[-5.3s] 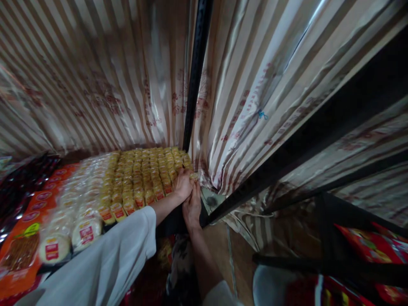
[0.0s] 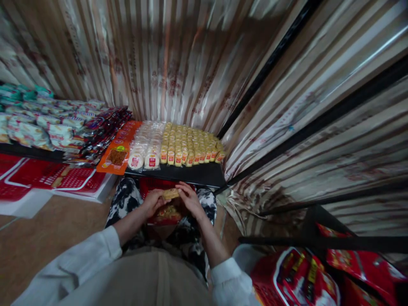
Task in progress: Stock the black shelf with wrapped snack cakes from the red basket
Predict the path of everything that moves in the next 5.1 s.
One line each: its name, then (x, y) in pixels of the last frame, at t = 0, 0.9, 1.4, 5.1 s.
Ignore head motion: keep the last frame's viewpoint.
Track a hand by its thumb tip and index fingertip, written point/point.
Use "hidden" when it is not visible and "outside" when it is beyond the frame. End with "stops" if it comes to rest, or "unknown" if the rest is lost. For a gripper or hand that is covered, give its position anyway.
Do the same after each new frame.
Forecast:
yellow wrapped snack cake: (170, 195) (190, 178) (209, 164) (222, 157)
right hand: (179, 190)/(176, 187) (198, 178)/(195, 181) (215, 173)/(215, 168) unknown

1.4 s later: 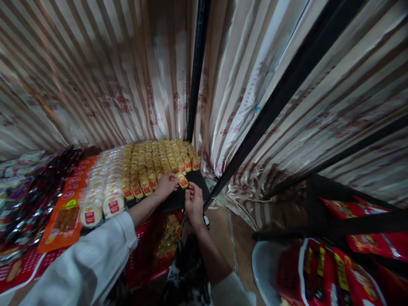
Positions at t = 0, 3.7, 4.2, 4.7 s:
yellow wrapped snack cake: (182, 180) (196, 163) stops

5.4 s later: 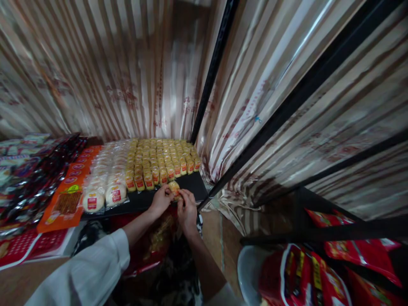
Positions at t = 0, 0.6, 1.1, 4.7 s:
yellow wrapped snack cake: (174, 188) (191, 173) (199, 169) (198, 168)
left hand: (175, 194)/(173, 193) (192, 177)/(192, 175) (198, 173)/(199, 171) unknown
right hand: (182, 199)/(178, 190) (195, 185)/(193, 175) (195, 182)/(200, 173) unknown

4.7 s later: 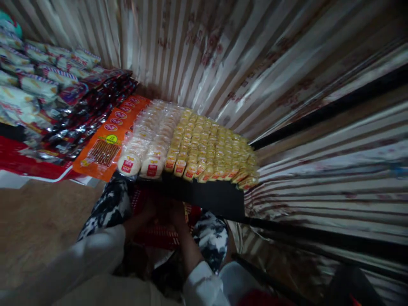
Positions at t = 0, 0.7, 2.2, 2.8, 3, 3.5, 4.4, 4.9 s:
yellow wrapped snack cake: hidden (170, 220) (240, 209) (249, 205) (249, 204) (247, 193) (250, 187) (252, 184)

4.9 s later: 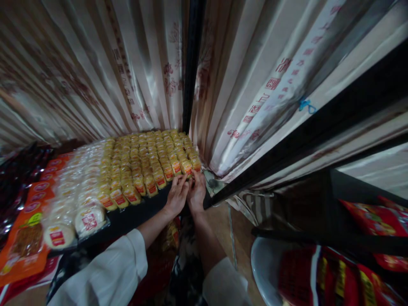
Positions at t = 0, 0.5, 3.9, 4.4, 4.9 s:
yellow wrapped snack cake: hidden hidden (131, 255) (137, 248) (158, 200)
left hand: (185, 184)/(188, 176) (185, 184)/(188, 177) (120, 256)/(123, 257) (135, 256)/(134, 235) (158, 202)/(157, 189)
right hand: (192, 181)/(190, 171) (191, 181)/(189, 172) (136, 261)/(131, 252) (142, 256)/(141, 246) (172, 217)/(171, 202)

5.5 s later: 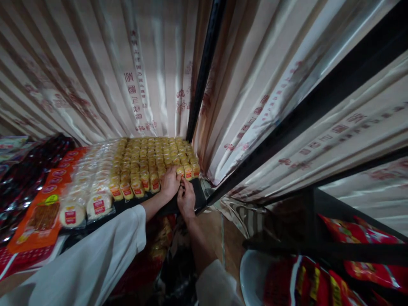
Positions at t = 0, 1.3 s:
left hand: (178, 175)/(180, 167) (178, 187)/(181, 177)

